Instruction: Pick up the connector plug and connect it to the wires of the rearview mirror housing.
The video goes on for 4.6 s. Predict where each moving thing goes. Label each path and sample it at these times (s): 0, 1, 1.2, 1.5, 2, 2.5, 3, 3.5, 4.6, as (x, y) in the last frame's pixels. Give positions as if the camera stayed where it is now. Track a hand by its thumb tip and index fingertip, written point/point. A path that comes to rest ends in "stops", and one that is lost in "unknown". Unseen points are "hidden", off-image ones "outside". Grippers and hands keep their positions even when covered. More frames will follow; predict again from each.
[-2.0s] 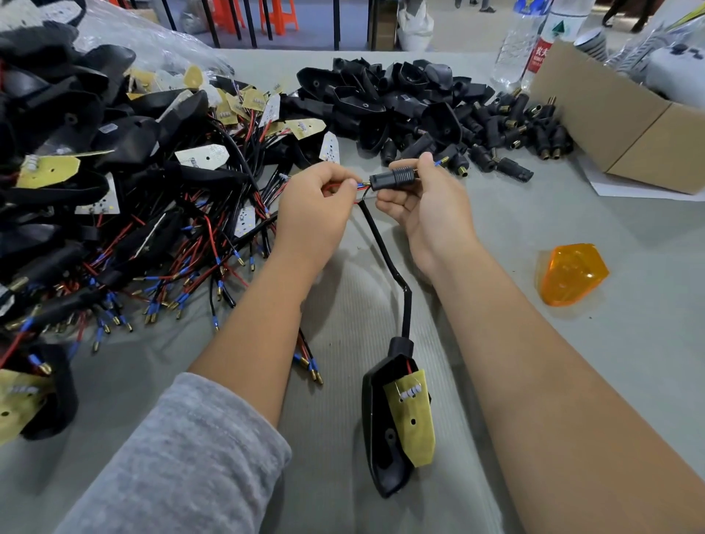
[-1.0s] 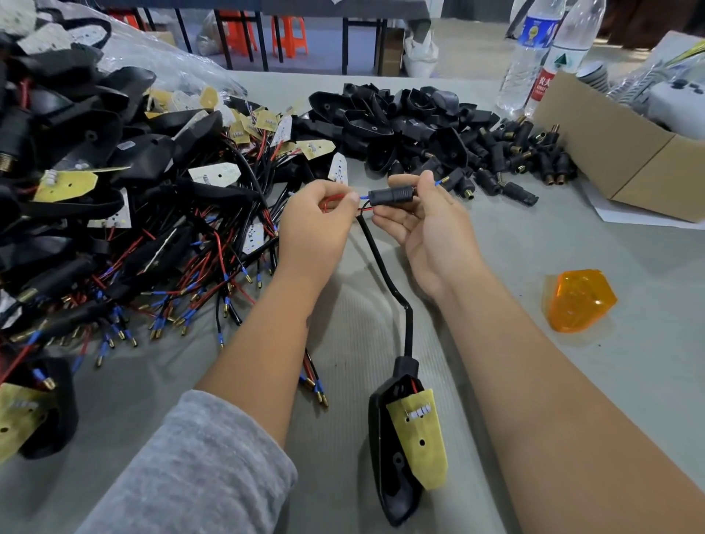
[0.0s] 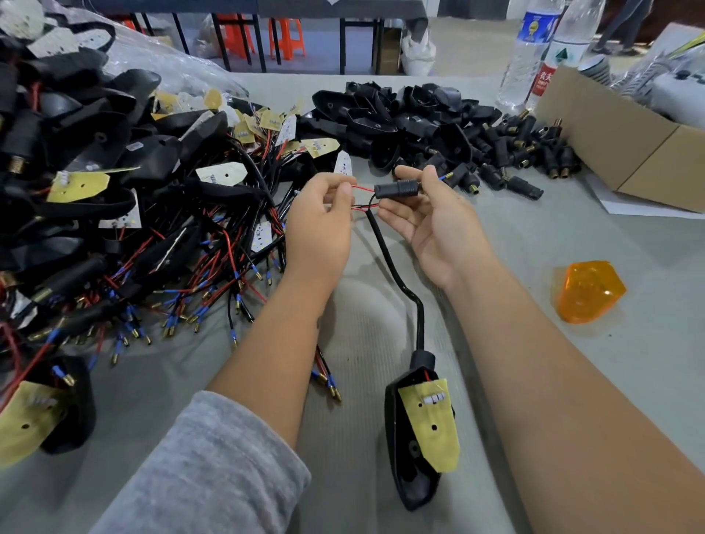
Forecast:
black connector plug with brass tip: (397, 189) (396, 189) (395, 190) (393, 192) (392, 192) (417, 189) (402, 197) (419, 192) (412, 198)
black mirror housing with wired circuit board: (419, 436) (415, 440) (409, 436) (408, 435) (414, 442) (403, 431) (347, 412) (345, 404) (344, 379)
left hand: (342, 185)/(358, 182) (355, 191)/(352, 184) (355, 193)/(357, 190) (366, 197)/(372, 193) (369, 200)/(375, 198) (382, 205)/(389, 196) (376, 206)/(378, 189) (381, 210)/(385, 199) (381, 209)/(387, 207)
right hand: (425, 169)/(392, 176) (422, 168)/(394, 175) (398, 186)/(395, 175) (396, 189)/(395, 178) (395, 187)/(394, 180) (445, 171)/(411, 174) (425, 172)/(396, 185) (459, 168)/(423, 171) (428, 160)/(406, 186)

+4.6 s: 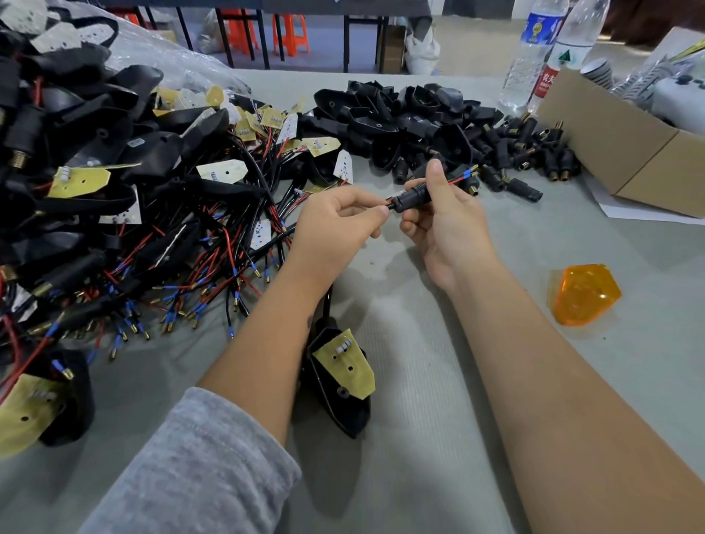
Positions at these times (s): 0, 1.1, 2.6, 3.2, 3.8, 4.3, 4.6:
black connector plug with brass tip: (411, 198) (380, 206) (407, 187) (405, 187) (419, 185) stops
black mirror housing with wired circuit board: (340, 377) (345, 380) (338, 321) (338, 316) (344, 294) (349, 291) (348, 289)
left hand: (380, 209)/(386, 207) (370, 187)/(376, 189) (382, 200)/(392, 222) (388, 212)/(392, 238) (385, 213)/(396, 227) (388, 207)/(403, 217) (385, 210)/(398, 222)
right hand: (428, 161)/(406, 187) (375, 184)/(373, 208) (397, 173)/(402, 193) (389, 179)/(397, 194) (407, 173)/(410, 187) (407, 177)/(413, 191) (396, 180)/(403, 193)

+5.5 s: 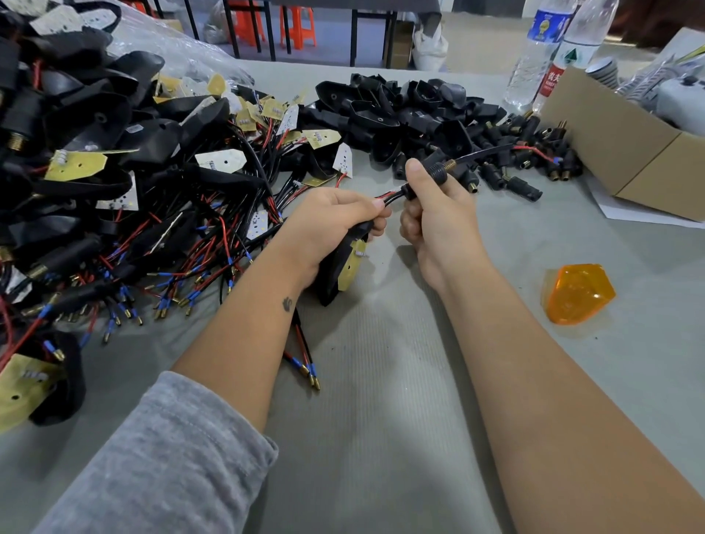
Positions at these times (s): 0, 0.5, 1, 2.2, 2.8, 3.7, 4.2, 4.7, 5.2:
black connector plug with brass tip: (426, 182) (406, 181) (415, 181) (295, 149) (287, 177) (292, 171) (290, 171) (288, 169) (298, 171)
black mirror housing with wired circuit board: (342, 264) (342, 265) (344, 258) (346, 220) (357, 215) (361, 202) (362, 199) (369, 195) (381, 194)
left hand: (378, 205)/(390, 216) (380, 207)/(387, 221) (377, 206)/(386, 218) (324, 169)/(330, 176) (347, 179)/(347, 187) (349, 196)/(347, 177) (349, 201)/(343, 181) (347, 201)/(338, 179) (345, 179)/(344, 176)
right hand: (407, 164)/(421, 191) (382, 173)/(395, 195) (397, 165)/(410, 193) (347, 217)/(351, 203) (368, 198)/(369, 196) (377, 186)/(372, 190) (377, 201)/(378, 190) (356, 200)/(369, 183) (384, 184)/(379, 184)

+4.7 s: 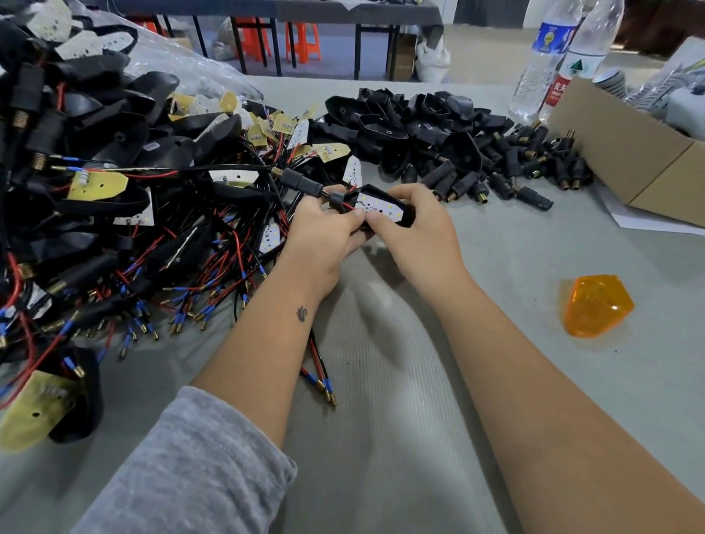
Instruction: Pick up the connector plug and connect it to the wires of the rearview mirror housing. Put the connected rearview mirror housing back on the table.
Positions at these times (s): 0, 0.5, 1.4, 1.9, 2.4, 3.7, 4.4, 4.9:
black connector plug with brass tip: (301, 183) (311, 184) (356, 186) (368, 189) (382, 46) hidden (44, 135) (44, 135)
black mirror housing with wired circuit board: (380, 207) (392, 205) (436, 196) (454, 171) (502, 38) (145, 102) stops
white LED board with cable: hidden hidden (363, 210) (363, 210) (363, 210) (363, 210) (356, 202) (387, 147)
left hand: (358, 213)/(350, 192) (356, 192)/(356, 188) (320, 178)/(330, 186) (348, 210)/(347, 203) (345, 48)/(347, 60) (39, 163)/(9, 114) (319, 214)/(316, 209) (346, 172)/(352, 160)
right hand: (368, 212)/(380, 195) (396, 196)/(391, 196) (448, 176)/(437, 186) (461, 148)/(441, 163) (522, 6)/(490, 24) (348, 137)/(329, 132) (382, 206)/(369, 200) (381, 174)/(375, 181)

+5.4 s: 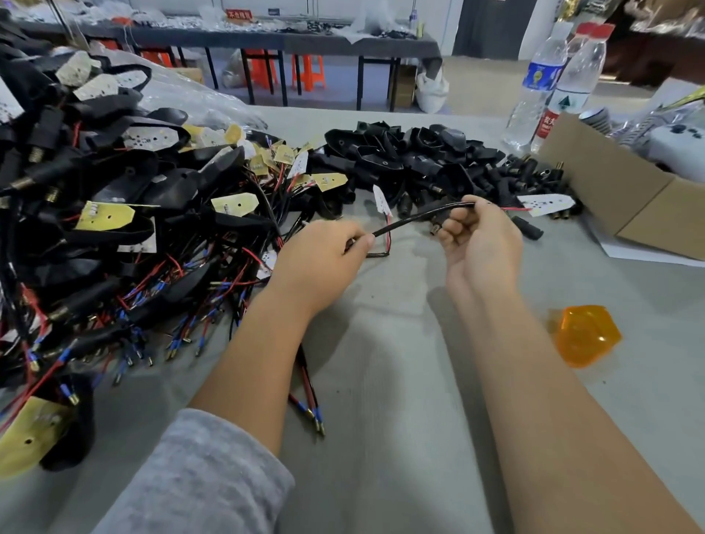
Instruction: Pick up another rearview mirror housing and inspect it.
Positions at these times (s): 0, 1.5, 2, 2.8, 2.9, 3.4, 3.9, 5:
white LED board with cable: (424, 215) (448, 199) (466, 193) (437, 233) (437, 237) (452, 237) (438, 217) (448, 221)
black mirror housing shell: hidden hidden hidden (379, 208) (377, 225) (376, 231) (365, 225) (394, 208)
left hand: (364, 230)/(354, 253) (373, 247)/(362, 255) (390, 253)/(385, 258) (350, 205)/(335, 203) (347, 206)/(327, 199) (359, 240)/(372, 222) (335, 226)/(344, 220) (372, 219)/(353, 196)
right hand: (468, 206)/(462, 198) (434, 190)/(420, 202) (458, 182)/(441, 182) (446, 198)/(397, 233) (445, 200)/(400, 241) (480, 190)/(417, 224) (396, 212)/(406, 214) (397, 214)/(389, 216)

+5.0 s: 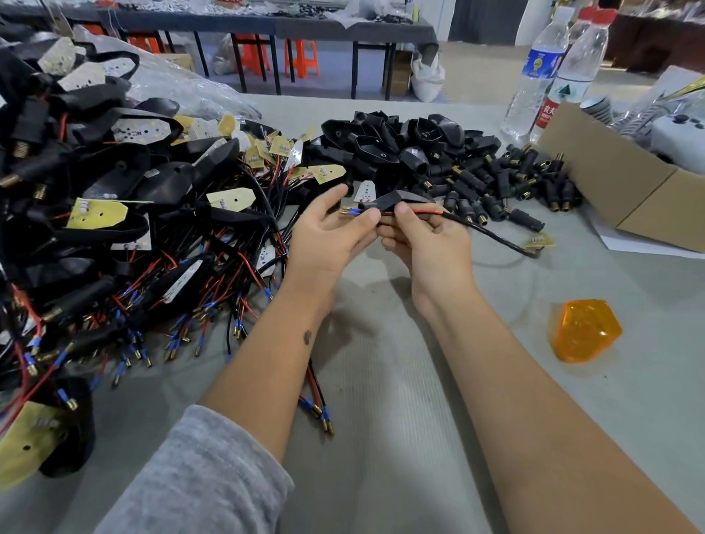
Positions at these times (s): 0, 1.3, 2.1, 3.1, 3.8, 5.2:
white LED board with cable: (452, 218) (389, 218) (367, 201) (329, 187) (331, 192) (350, 238)
black mirror housing shell: (394, 203) (378, 211) (387, 199) (352, 169) (331, 179) (364, 251)
left hand: (372, 214)/(352, 190) (325, 190)/(345, 188) (313, 187)/(339, 181) (295, 177)/(313, 172) (274, 187)/(294, 186) (336, 201)/(360, 217)
right hand: (398, 209)/(389, 211) (396, 200)/(384, 214) (437, 202)/(428, 202) (386, 210)/(362, 232) (412, 205)/(414, 199) (369, 226)/(383, 248)

